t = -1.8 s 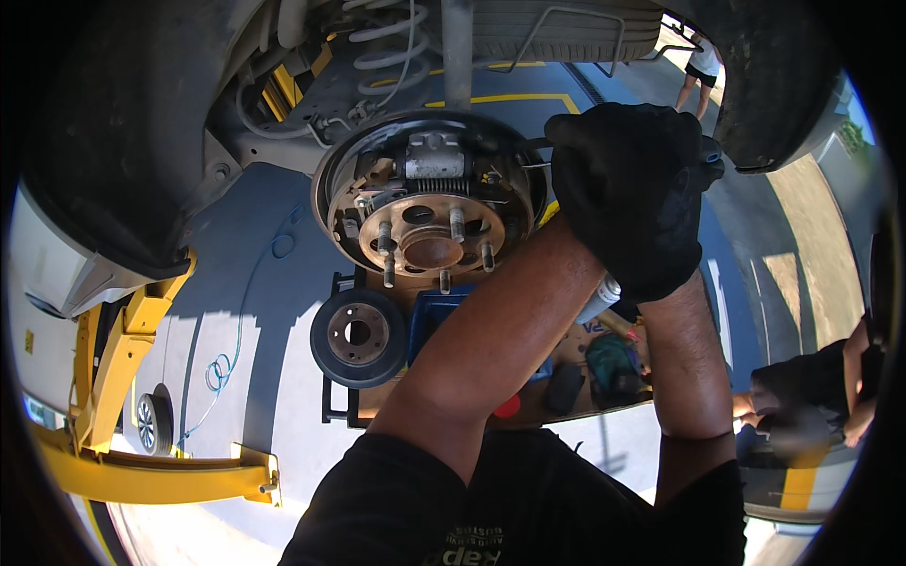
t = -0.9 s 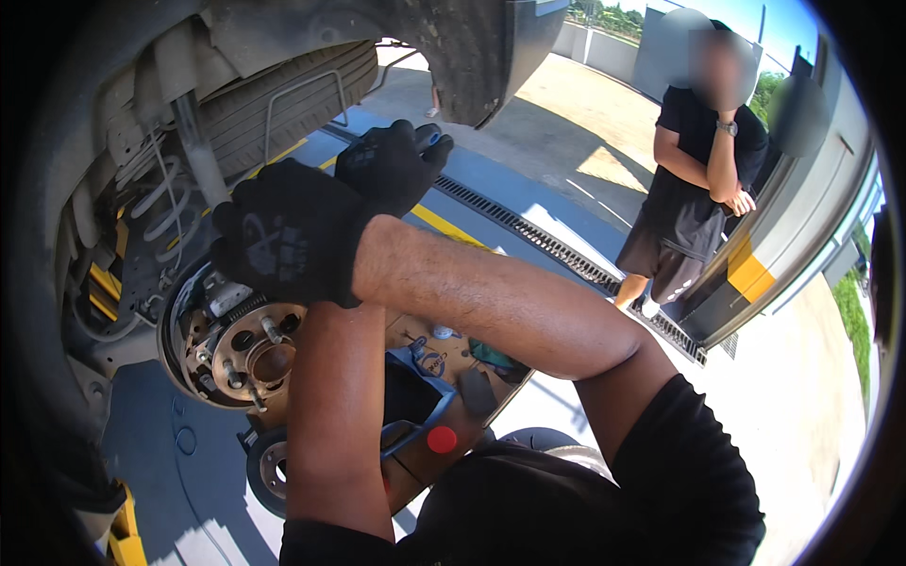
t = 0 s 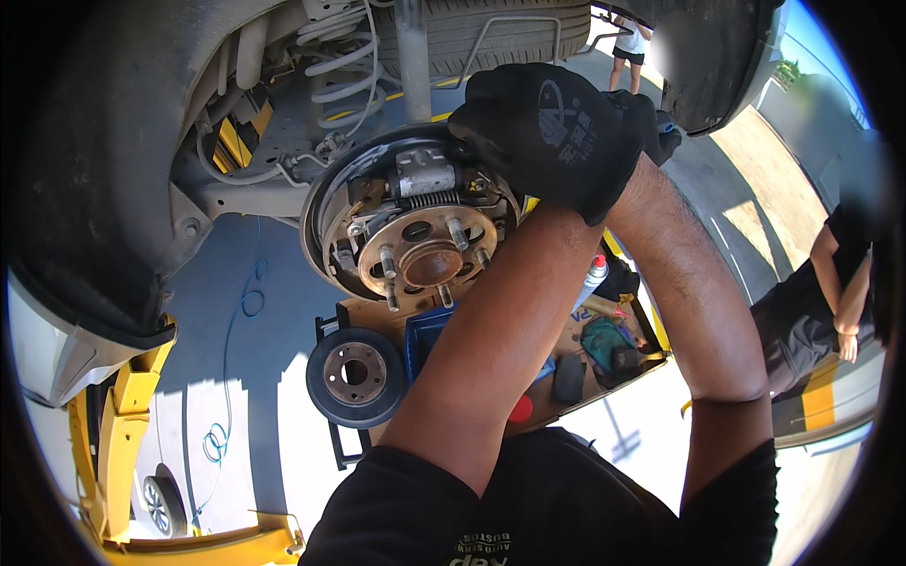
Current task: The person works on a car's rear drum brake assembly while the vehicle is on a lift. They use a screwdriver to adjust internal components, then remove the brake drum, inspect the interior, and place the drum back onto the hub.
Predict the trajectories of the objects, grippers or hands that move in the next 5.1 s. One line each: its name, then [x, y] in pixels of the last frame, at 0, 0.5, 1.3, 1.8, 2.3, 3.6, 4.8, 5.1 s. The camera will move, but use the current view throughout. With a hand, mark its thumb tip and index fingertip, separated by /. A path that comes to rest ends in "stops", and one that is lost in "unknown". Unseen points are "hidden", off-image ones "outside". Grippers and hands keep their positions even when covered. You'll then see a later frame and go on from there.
long screwdriver with blue and black handle: [665, 130] [666, 140] [717, 159] [564, 165] [471, 420] hidden [651, 247] [654, 149]
thin flat metal blade: hidden hidden hidden [670, 112] [680, 316] hidden [556, 357] [562, 351]
left hand: [677, 142]/[649, 131] [669, 147]/[633, 129] [687, 152]/[652, 128] [671, 184]/[650, 155] [569, 423]/[547, 412] [424, 424]/[424, 408] [777, 312]/[707, 296] [673, 141]/[643, 152]
right hand: [490, 142]/[464, 123] [464, 149]/[450, 135] [496, 163]/[478, 143] [748, 162]/[762, 136] [704, 325]/[698, 319] [462, 421]/[462, 416] [580, 354]/[580, 351] [585, 345]/[584, 340]

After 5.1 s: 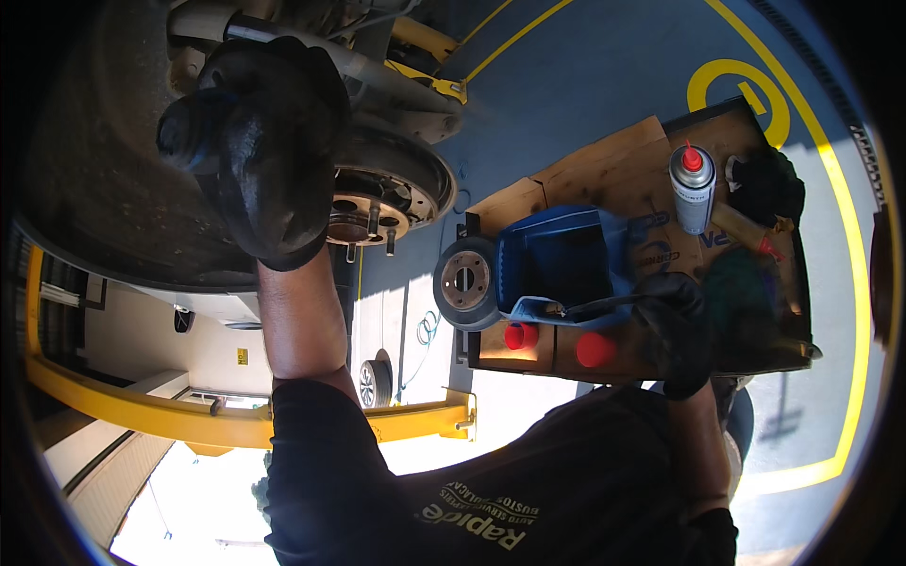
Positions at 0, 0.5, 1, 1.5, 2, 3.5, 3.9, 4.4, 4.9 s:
long screwdriver with blue and black handle: [234, 106] [321, 63] [358, 101] [357, 99] [373, 97] [376, 98] [373, 96] [215, 299] [308, 319]
thin flat metal blade: [597, 304] [561, 209] [468, 173] [454, 170] [450, 172] [444, 175] [473, 190] [603, 300] hidden
left hand: [185, 127]/[258, 99] [307, 39]/outside outside outside outside outside outside [264, 229]/[258, 208] [512, 337]/[512, 330]
right hand: [643, 303]/[645, 296] [584, 238]/[585, 222] [508, 192]/[520, 178] [482, 198]/[493, 178] [469, 200]/[481, 184] [450, 208]/[465, 205] [489, 227]/[500, 220] [638, 327]/[638, 314] [537, 331]/[526, 316]

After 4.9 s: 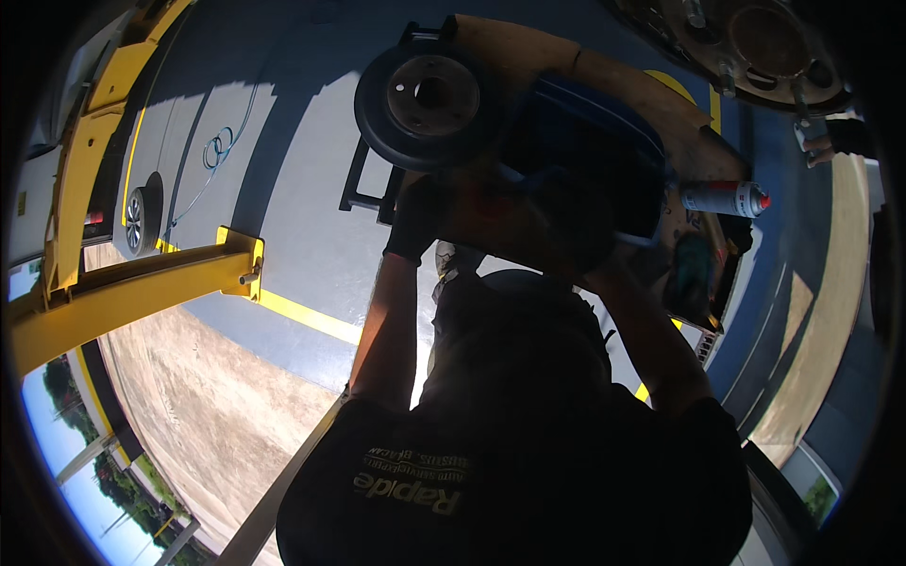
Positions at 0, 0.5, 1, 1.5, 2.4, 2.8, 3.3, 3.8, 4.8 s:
long screwdriver with blue and black handle: [866, 260] [731, 235] [631, 227] [745, 145] [781, 109] [784, 97] [787, 128] [786, 120] [767, 74]
thin flat metal blade: hidden hidden hidden hidden [683, 98] [674, 86] [677, 76] [666, 67] [634, 67]
left hand: [450, 195]/[452, 185] [455, 190]/[461, 174] [641, 334]/[669, 318] [710, 235]/[735, 218] [792, 177]/[783, 156] [785, 165]/[787, 155] [777, 160]/[775, 185] [778, 155]/[776, 180] [755, 199]/[756, 191]
right hand: [545, 213]/[539, 189] [515, 224]/[524, 205] [623, 282]/[623, 276] [669, 289]/[670, 286] [678, 140]/[686, 145] [660, 125]/[673, 136] [660, 112]/[677, 128] [656, 106]/[670, 113] [634, 120]/[634, 118]

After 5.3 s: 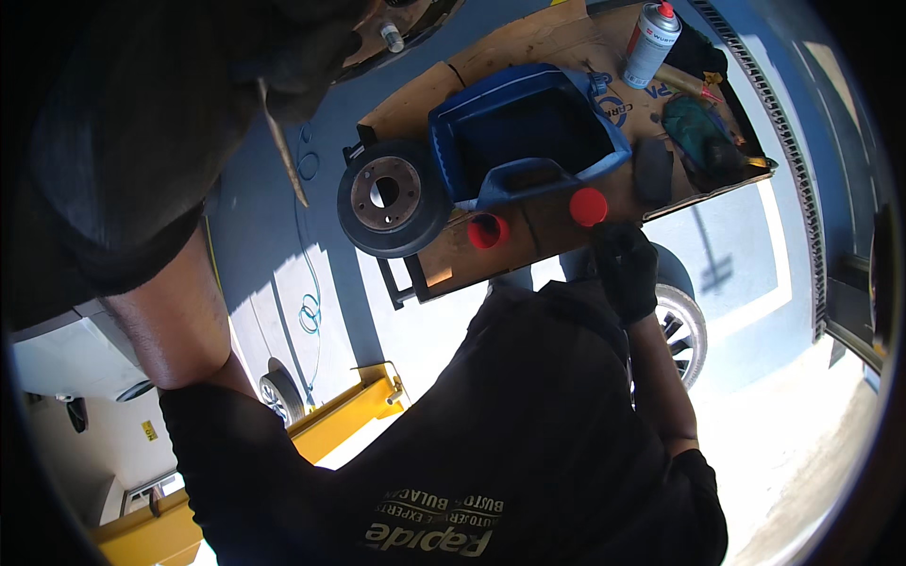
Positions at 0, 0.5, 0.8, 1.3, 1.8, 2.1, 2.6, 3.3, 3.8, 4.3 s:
long screwdriver with blue and black handle: [262, 92] [402, 289] [402, 280] [404, 232] hidden hidden hidden hidden hidden hidden
left hand: [367, 118]/[367, 60] [451, 263]/[453, 247] [486, 266]/[487, 256] [441, 297]/[417, 240] [360, 212]/[328, 196] [367, 181]/[324, 158] [327, 26]/outside [321, 16]/[277, 1] [240, 10]/[172, 26] outside/[180, 1]
right hand: [595, 232]/[600, 222] [519, 232]/[521, 230] [523, 259]/[522, 243] [451, 265]/[453, 222] unknown

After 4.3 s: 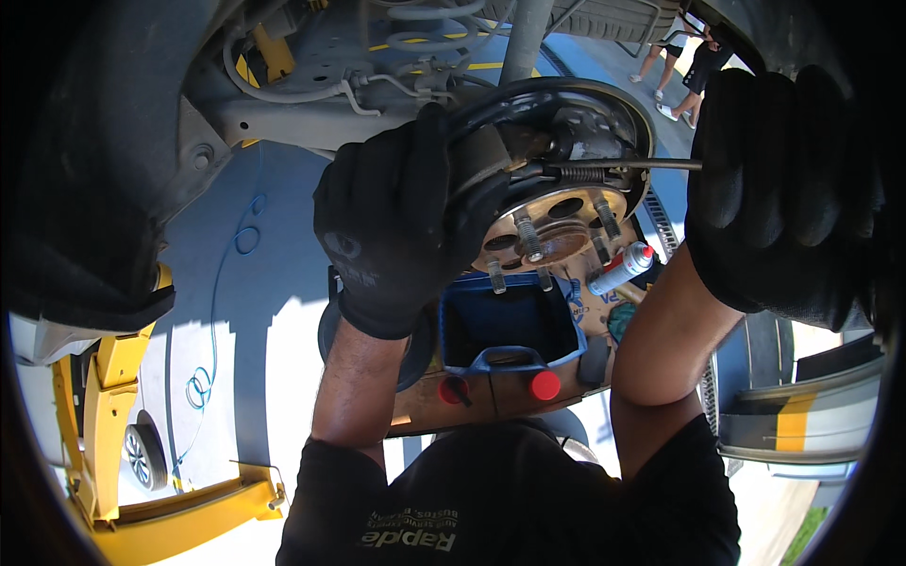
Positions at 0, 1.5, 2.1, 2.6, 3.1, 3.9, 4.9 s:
brake drum: [371, 344] [371, 344] [371, 344] [371, 344] [371, 344] [386, 332] [527, 259]
long screwdriver with blue and black handle: [698, 166] [689, 146] [686, 205] [730, 328] [537, 413] hidden hidden
left hand: [496, 181]/[440, 107] [490, 174]/[445, 107] [493, 173]/[446, 112] [490, 165]/[459, 119] [383, 216]/[360, 172] [343, 339]/[343, 339] [374, 314]/[356, 255]
right hand: [840, 237]/[805, 197] [821, 176]/[785, 130] [805, 265]/[781, 201] [804, 316]/[787, 259] [557, 386]/[555, 373] [469, 372]/[469, 356] [695, 274]/[702, 205]

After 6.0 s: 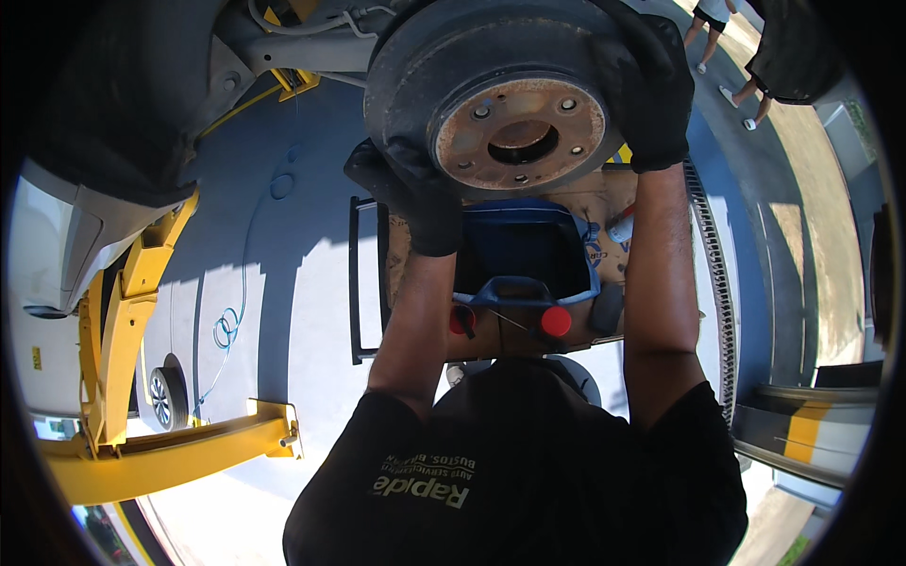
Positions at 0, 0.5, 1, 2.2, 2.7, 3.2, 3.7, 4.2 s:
brake drum: [503, 102] [493, 70] [490, 62] [499, 70] [500, 81] [497, 74] [497, 82] [508, 161]
left hand: [395, 141]/[381, 141] [423, 132]/[356, 100] [399, 92]/[322, 54] outside [373, 115]/[359, 87] [378, 97]/[349, 86] [362, 101]/[365, 113] [389, 181]/[354, 183]
right hand: [593, 49]/[613, 7] [602, 19]/outside [721, 68]/[715, 9] [582, 190]/[601, 166] [593, 36]/[594, 1] [598, 46]/[613, 15] [611, 44]/[617, 55] [637, 144]/[664, 123]

